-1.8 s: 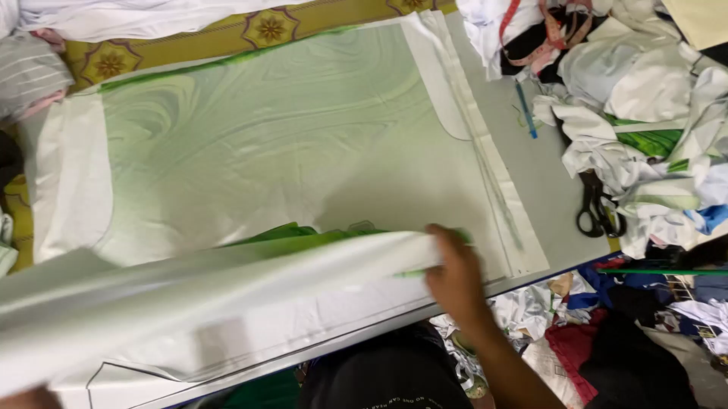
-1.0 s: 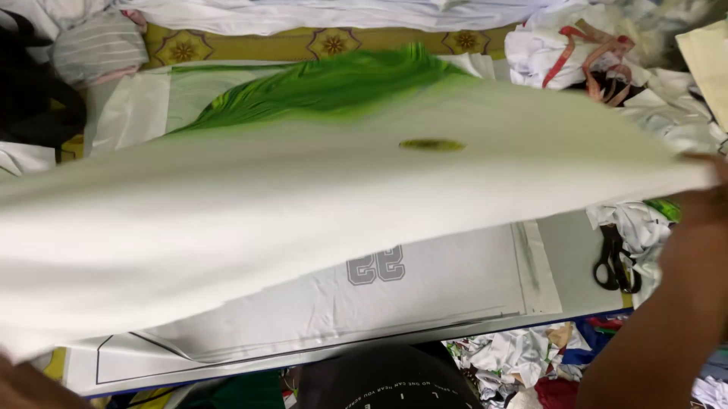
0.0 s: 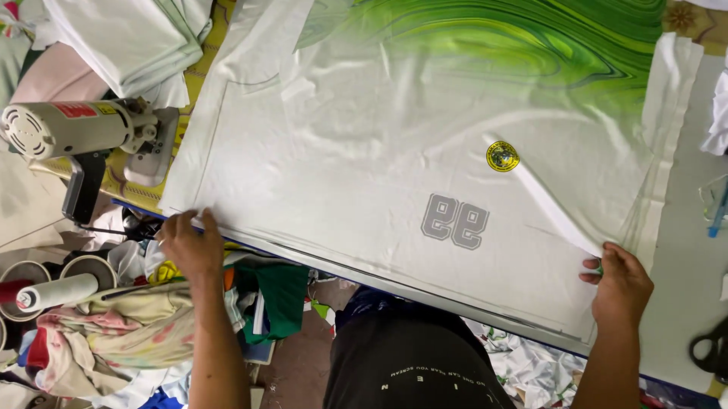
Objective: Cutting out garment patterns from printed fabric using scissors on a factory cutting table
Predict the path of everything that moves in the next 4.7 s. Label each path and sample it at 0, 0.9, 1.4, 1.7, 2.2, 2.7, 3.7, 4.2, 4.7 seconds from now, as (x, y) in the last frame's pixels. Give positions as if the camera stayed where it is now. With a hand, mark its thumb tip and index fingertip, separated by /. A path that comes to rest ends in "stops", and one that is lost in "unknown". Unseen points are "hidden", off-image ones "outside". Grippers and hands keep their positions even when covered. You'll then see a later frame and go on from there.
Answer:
green and white printed fabric panel: (449, 119) (437, 124) (424, 142) (422, 143) (423, 137) (422, 140) (433, 145) stops
left hand: (210, 210)/(199, 208) (253, 172)/(247, 171) (243, 199)/(239, 204) (238, 204)/(234, 205) (238, 199)/(232, 200) (236, 200)/(229, 202) (239, 116)/(234, 116) (244, 110)/(239, 110) (246, 158)/(233, 144)
right hand: (607, 252)/(604, 246) (589, 288)/(589, 285) (568, 312)/(568, 308) (564, 318)/(561, 313) (587, 320)/(583, 316) (568, 316)/(584, 323) (560, 315)/(581, 320) stops

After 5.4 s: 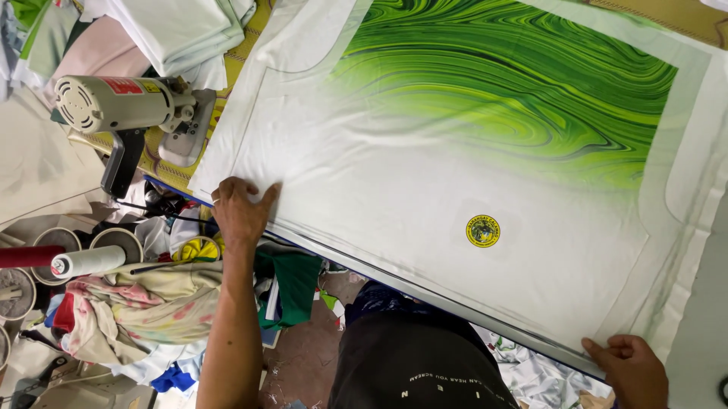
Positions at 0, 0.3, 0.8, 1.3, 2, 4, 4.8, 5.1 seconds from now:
green and white printed fabric panel: (466, 153) (465, 151) (468, 159) (460, 153) (467, 161) (458, 139) stops
left hand: (274, 189)/(256, 196) (276, 191)/(265, 195) (272, 198)/(266, 200) (316, 105)/(308, 95) outside (290, 268)/(276, 260) (495, 287)/(497, 256) (576, 325)/(586, 310)
right hand: (585, 339)/(608, 347) (585, 339)/(607, 346) (585, 340)/(606, 348) (622, 300)/(622, 310) (663, 75)/(668, 77) (727, 386)/outside outside outside

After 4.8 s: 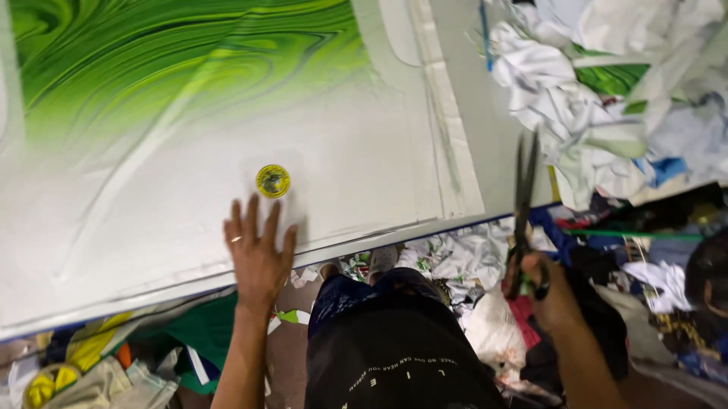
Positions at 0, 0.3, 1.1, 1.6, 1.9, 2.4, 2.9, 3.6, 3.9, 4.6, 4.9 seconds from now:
large black scissors: (523, 222) (470, 300) (432, 266) (433, 256) (432, 231) (432, 199) (428, 168) (416, 125) (446, 128) (453, 74) (450, 70)
left hand: (295, 229)/(278, 202) (381, 211)/(382, 194) (378, 177)/(374, 137) (381, 176)/(376, 137) (381, 176)/(377, 139) (382, 176)/(376, 139) (382, 177)/(376, 137) (381, 173)/(376, 135) (396, 149)/(379, 116) (401, 131)/(382, 94) (401, 130)/(382, 93)
right hand: (528, 261)/(516, 268) (463, 351)/(470, 355) (410, 306)/(417, 301) (412, 298)/(422, 306) (412, 273)/(422, 279) (409, 237)/(425, 254) (406, 205)/(422, 223) (397, 176)/(415, 195) (434, 185)/(441, 200) (478, 139)/(493, 130) (472, 140)/(493, 128)

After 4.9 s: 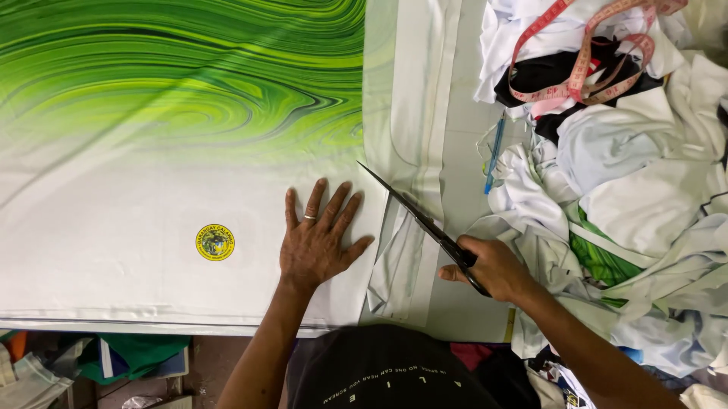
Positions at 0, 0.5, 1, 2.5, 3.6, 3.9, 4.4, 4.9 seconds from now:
large black scissors: (428, 229) (397, 224) (386, 231) (365, 129) (363, 41) (368, 30) (437, 167) (436, 383)
white fabric offcut strip: hidden hidden hidden (410, 67) (410, 67) (410, 67) (432, 205) (420, 331)
right hand: (439, 273)/(465, 266) (392, 270)/(417, 272) (366, 266)/(389, 286) (338, 150)/(358, 175) (333, 59)/(365, 89) (336, 44)/(367, 87) (417, 221)/(437, 223) outside

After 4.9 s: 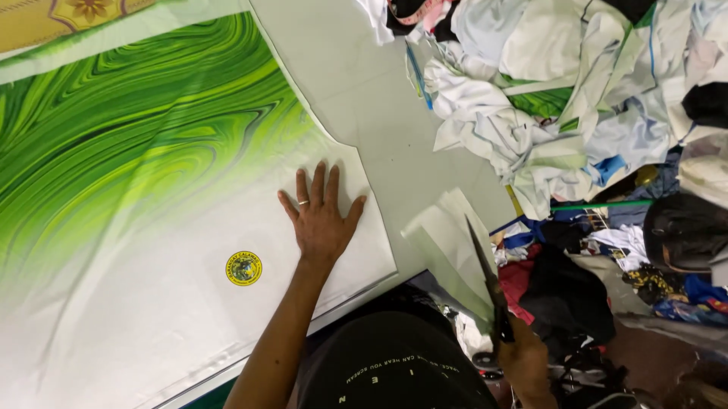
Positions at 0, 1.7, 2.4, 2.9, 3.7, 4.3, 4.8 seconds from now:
large black scissors: (491, 284) (433, 397) (445, 383) (446, 261) (452, 233) (438, 239) (439, 242)
left hand: (362, 199)/(333, 168) outside outside (398, 349)/(387, 335) (399, 274)/(395, 272) stops
right hand: (497, 331)/(502, 317) (443, 324)/(423, 315) (465, 332)/(433, 327) (493, 268)/(488, 246) (501, 237)/(496, 222) (483, 248)/(483, 221) (480, 247)/(480, 236)

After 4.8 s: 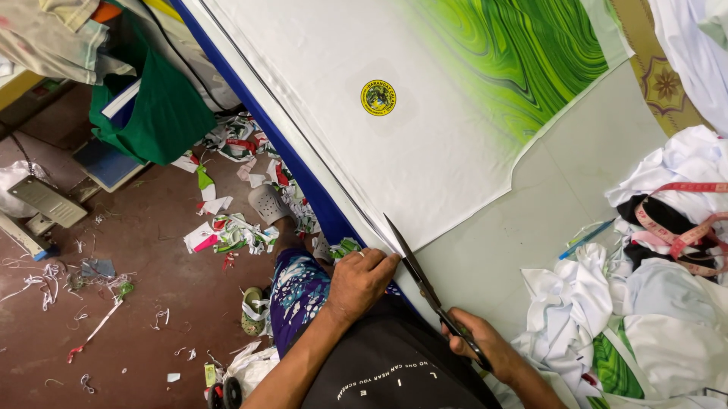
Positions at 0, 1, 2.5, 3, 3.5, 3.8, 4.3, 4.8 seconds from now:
large black scissors: (432, 295) (420, 277) (379, 211) (362, 183) (361, 185) (365, 199) (360, 186) (349, 165)
left hand: (390, 261)/(397, 254) (390, 263)/(394, 256) (388, 265)/(383, 264) (387, 266)/(385, 261) (311, 159)/(307, 140) (313, 148)/(313, 125) (313, 146)/(317, 139) (310, 146)/(316, 141)
right hand: (454, 337)/(445, 337) (423, 318)/(444, 323) (384, 245)/(397, 260) (367, 216)/(384, 234) (369, 212)/(379, 231) (377, 224)/(379, 243) (368, 221)/(382, 234) (351, 198)/(373, 213)

